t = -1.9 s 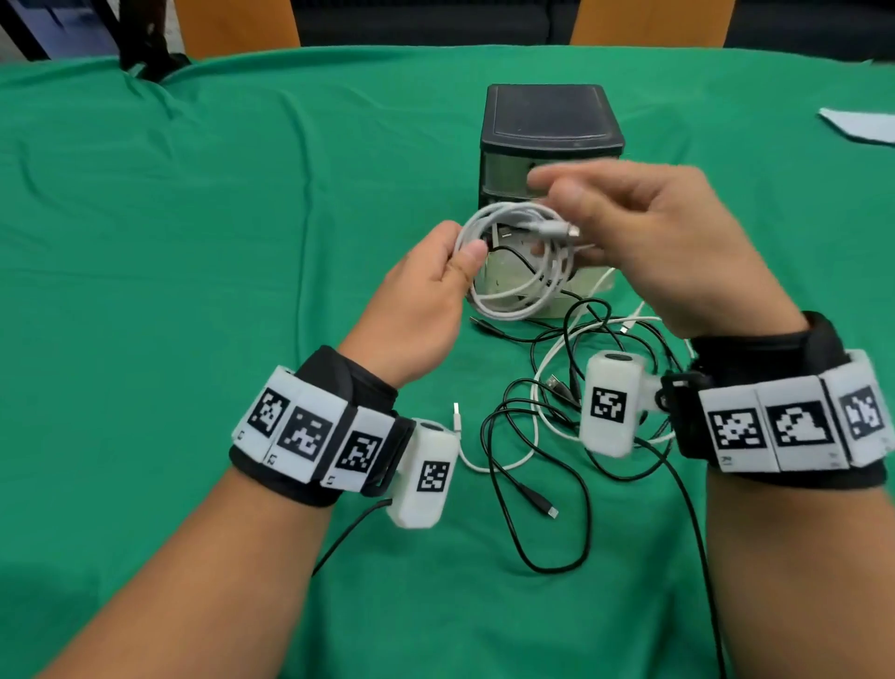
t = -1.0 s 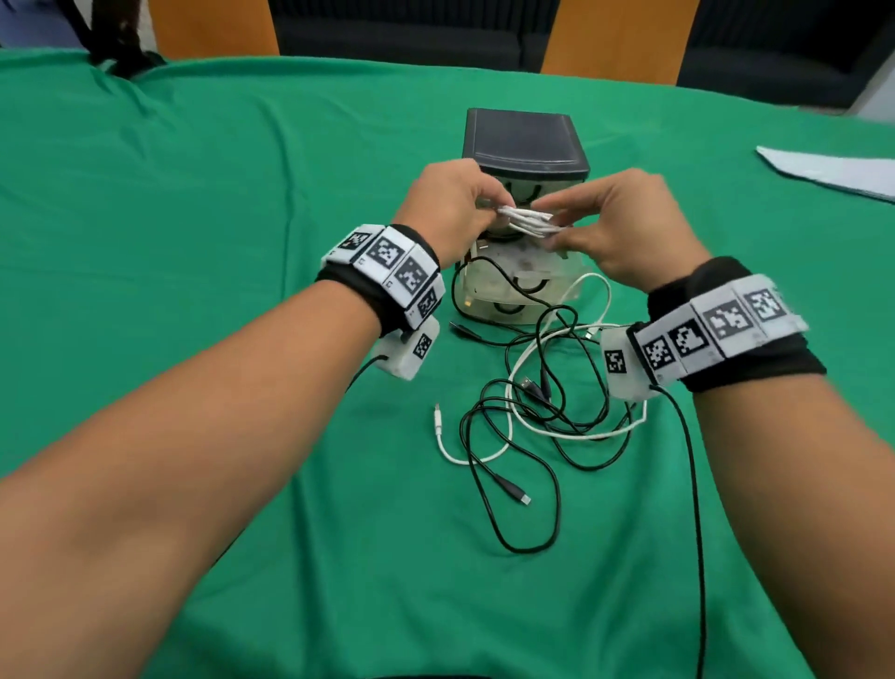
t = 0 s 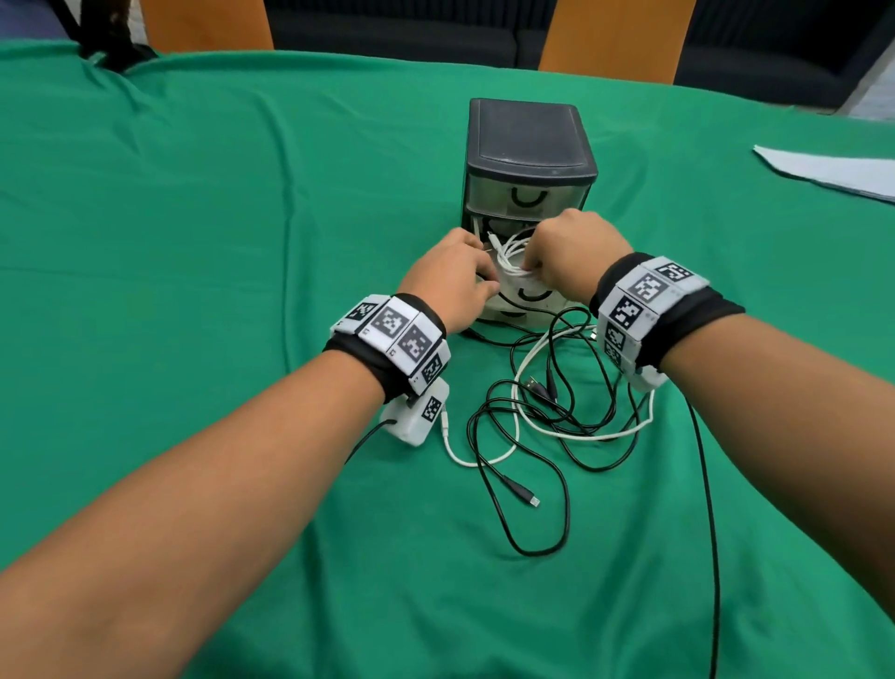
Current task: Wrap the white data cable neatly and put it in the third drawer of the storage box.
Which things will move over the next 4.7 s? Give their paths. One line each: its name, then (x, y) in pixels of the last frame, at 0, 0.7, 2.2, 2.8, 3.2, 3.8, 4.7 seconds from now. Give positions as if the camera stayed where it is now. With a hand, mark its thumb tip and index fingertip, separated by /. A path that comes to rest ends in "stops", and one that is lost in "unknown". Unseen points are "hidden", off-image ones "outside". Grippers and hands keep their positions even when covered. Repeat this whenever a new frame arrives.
white data cable: (512, 253) (512, 230) (509, 242) (525, 245) (530, 264) stops
tangled black cable: (545, 413) (545, 413) (545, 413) (545, 413) (545, 413) (543, 413) (529, 374)
left hand: (497, 277)/(496, 279) (496, 269)/(493, 274) (497, 265)/(492, 271) (476, 250)/(485, 223) (475, 352)/(478, 347) (517, 360)/(522, 346) (495, 251)/(487, 266)
right hand: (548, 265)/(531, 270) (549, 235)/(536, 233) (524, 271)/(533, 251) (511, 204)/(529, 214) (499, 312)/(504, 309) (547, 326)/(535, 305) (604, 242)/(597, 248)

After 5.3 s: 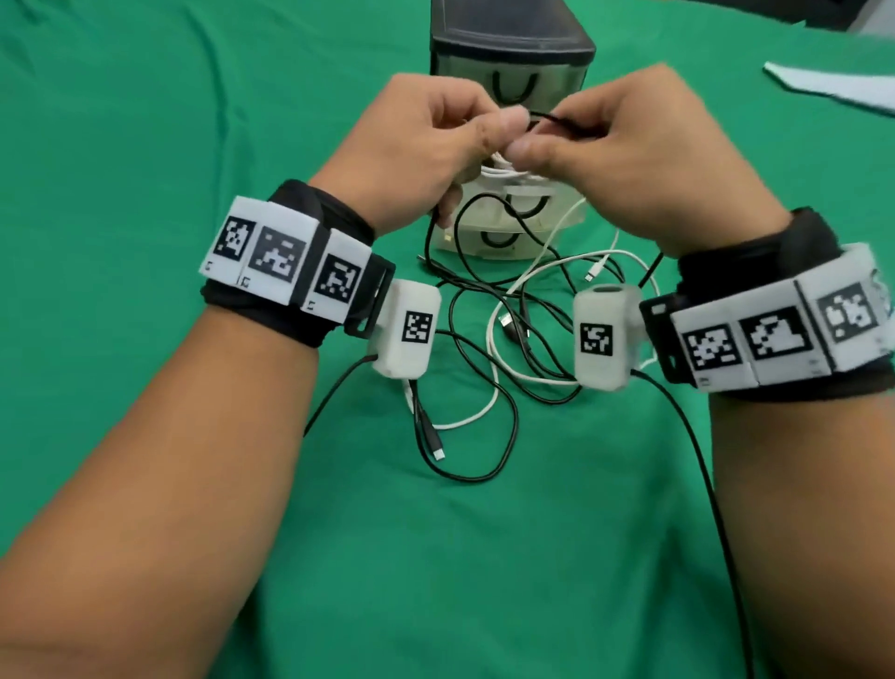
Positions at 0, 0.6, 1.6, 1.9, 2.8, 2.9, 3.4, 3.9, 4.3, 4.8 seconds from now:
white data cable: (510, 322) (510, 322) (510, 322) (510, 322) (512, 177) (494, 171) (494, 236) (565, 153) (549, 176) (526, 205)
left hand: (524, 114)/(509, 158) (514, 126)/(511, 157) (527, 159)/(525, 187) (514, 126)/(508, 167) (520, 175)/(491, 202) (495, 187)/(469, 223) (532, 127)/(521, 156) (515, 235)/(487, 252) (519, 204)/(512, 211) (517, 204)/(498, 212)
right hand: (505, 137)/(530, 173) (588, 98)/(555, 105) (565, 112)/(528, 104) (557, 212)/(548, 200) outside/(679, 56) outside/(719, 50) (508, 113)/(495, 114) (777, 26)/(725, 12) (613, 47)/(597, 17) (552, 166)/(564, 183)

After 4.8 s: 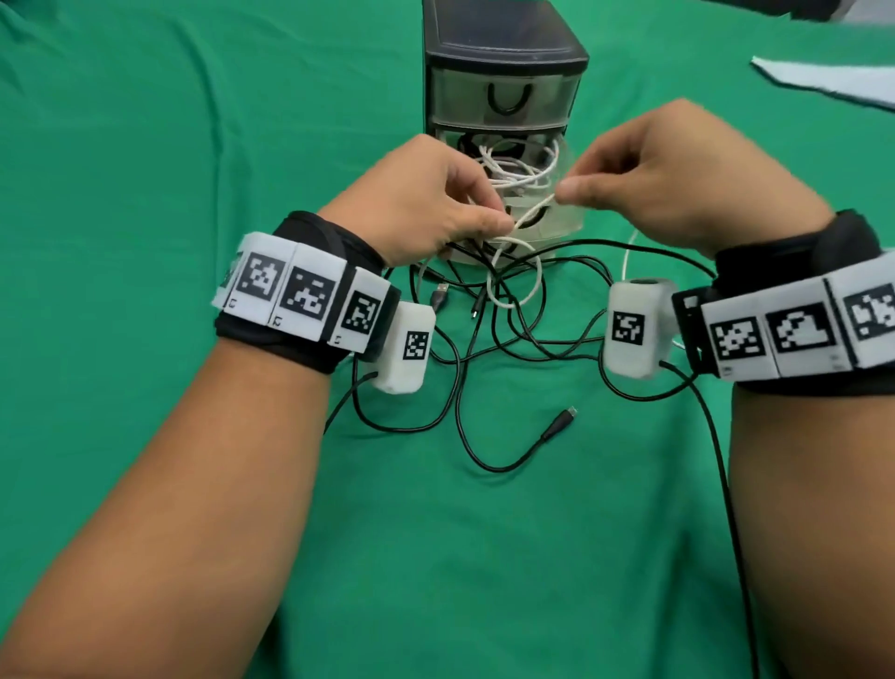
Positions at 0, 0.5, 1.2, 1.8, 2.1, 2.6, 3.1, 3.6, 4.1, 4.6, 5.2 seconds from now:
white data cable: (529, 224) (605, 146) (565, 81) (590, 164) (521, 173) (571, 103) (576, 140) (534, 136) (515, 103) (484, 93) (442, 174)
tangled black cable: (503, 333) (519, 312) (479, 314) stops
left hand: (518, 220)/(499, 227) (538, 261)/(487, 253) (474, 189)/(456, 222) (480, 191)/(464, 199) (515, 186)/(497, 185) (509, 221)/(500, 224) (488, 187)/(458, 219) (469, 136)/(512, 136) (528, 153)/(513, 213) (533, 79)/(532, 170) outside/(448, 47)
right hand: (551, 181)/(564, 197) (724, 38)/(708, 65) outside/(680, 30) (705, 42)/outside (483, 177)/(489, 173) outside/(655, 20) (708, 82)/(692, 43) (514, 145)/(514, 134) (540, 81)/(524, 73) (516, 104)/(493, 120) (444, 212)/(445, 247)

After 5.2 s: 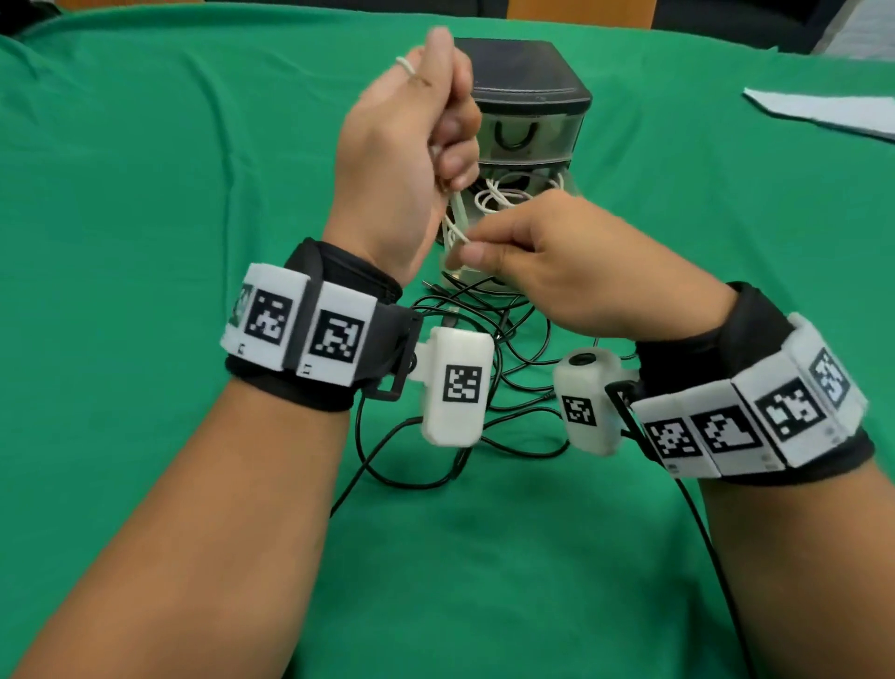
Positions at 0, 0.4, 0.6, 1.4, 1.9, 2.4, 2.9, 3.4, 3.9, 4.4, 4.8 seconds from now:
white data cable: (456, 217) (506, 204) (648, 290) (533, 182) (455, 109) (464, 132) (526, 152) (515, 179) (536, 120) (464, 122) (457, 145)
left hand: (434, 46)/(463, 100) (520, 114)/(503, 252) (536, 93)/(498, 207) (560, 103)/(515, 243) (471, 15)/(513, 95) (504, 122)/(504, 185) (564, 135)/(520, 252) (547, 128)/(545, 249) (563, 149)/(550, 261) (499, 46)/(509, 157) (480, 44)/(494, 73)
right hand: (456, 250)/(456, 283) (491, 217)/(503, 252) (531, 140)/(524, 181) (529, 99)/(514, 129) (482, 198)/(471, 226) (476, 219)/(515, 264) (533, 134)/(525, 146) (540, 95)/(523, 122) (552, 86)/(536, 125) (493, 183)/(486, 217) (477, 238)/(494, 276)

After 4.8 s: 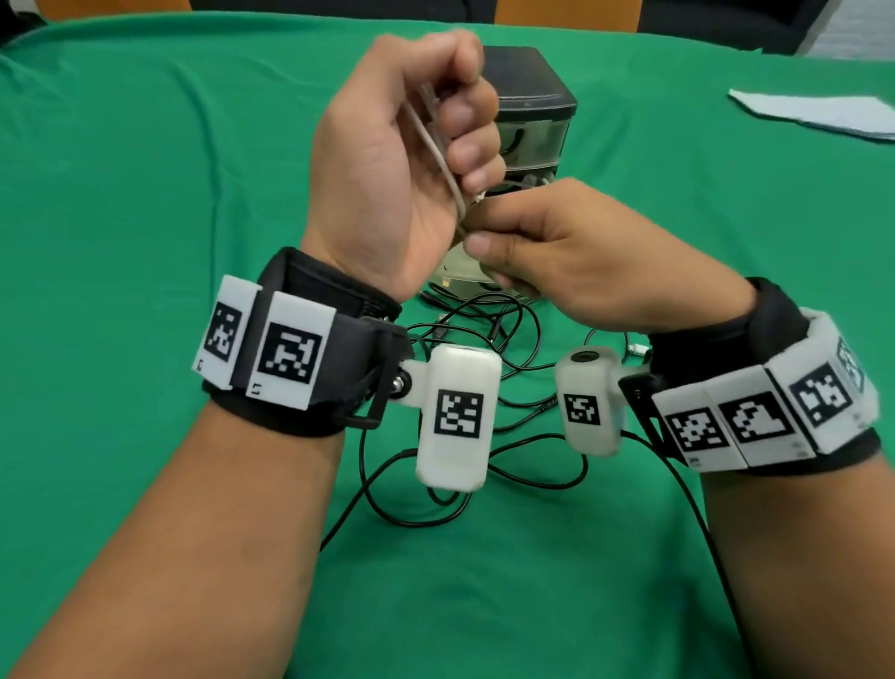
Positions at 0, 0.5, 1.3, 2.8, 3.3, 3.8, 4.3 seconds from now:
white data cable: (439, 157) (504, 170) (402, 133) (502, 159) (465, 188) (503, 229) (490, 195)
left hand: (458, 56)/(473, 85) (470, 117)/(464, 240) (418, 29)/(481, 153) (497, 100)/(440, 231) (511, 111)/(426, 215) (497, 117)/(500, 176) (461, 98)/(458, 157)
right hand: (463, 247)/(479, 287) (485, 175)/(477, 189) (454, 204)/(439, 249) (477, 147)/(502, 112) (495, 156)/(492, 192) (506, 125)/(537, 179) (538, 147)/(511, 140)

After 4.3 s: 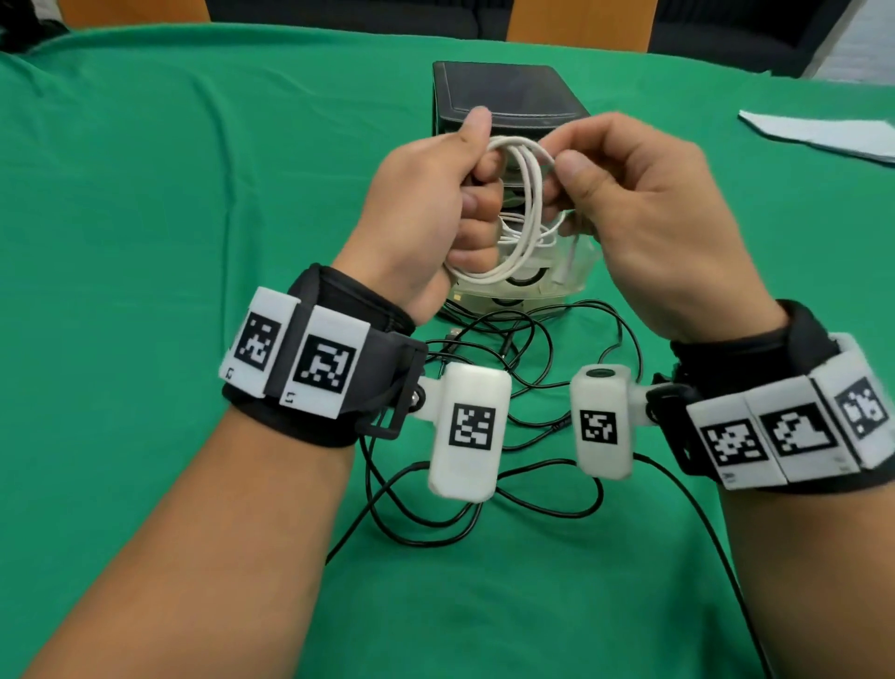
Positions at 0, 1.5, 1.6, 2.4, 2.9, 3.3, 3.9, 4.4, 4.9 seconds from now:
white data cable: (510, 213) (510, 205) (514, 211) (505, 224) (513, 230) (498, 223) (476, 201) (484, 197) (490, 192)
left hand: (485, 116)/(481, 176) (482, 112)/(485, 174) (496, 122)/(494, 181) (499, 109)/(487, 196) (508, 132)/(495, 209) (492, 118)/(477, 200) (450, 95)/(446, 183) (444, 87)/(446, 171) (444, 84)/(456, 168)
right hand: (560, 167)/(533, 159) (499, 231)/(520, 148) (508, 241)/(525, 149) (511, 249)/(492, 148) (485, 283)/(495, 180) (454, 246)/(484, 169) (560, 108)/(484, 151) (459, 235)/(504, 275) (497, 258)/(492, 255)

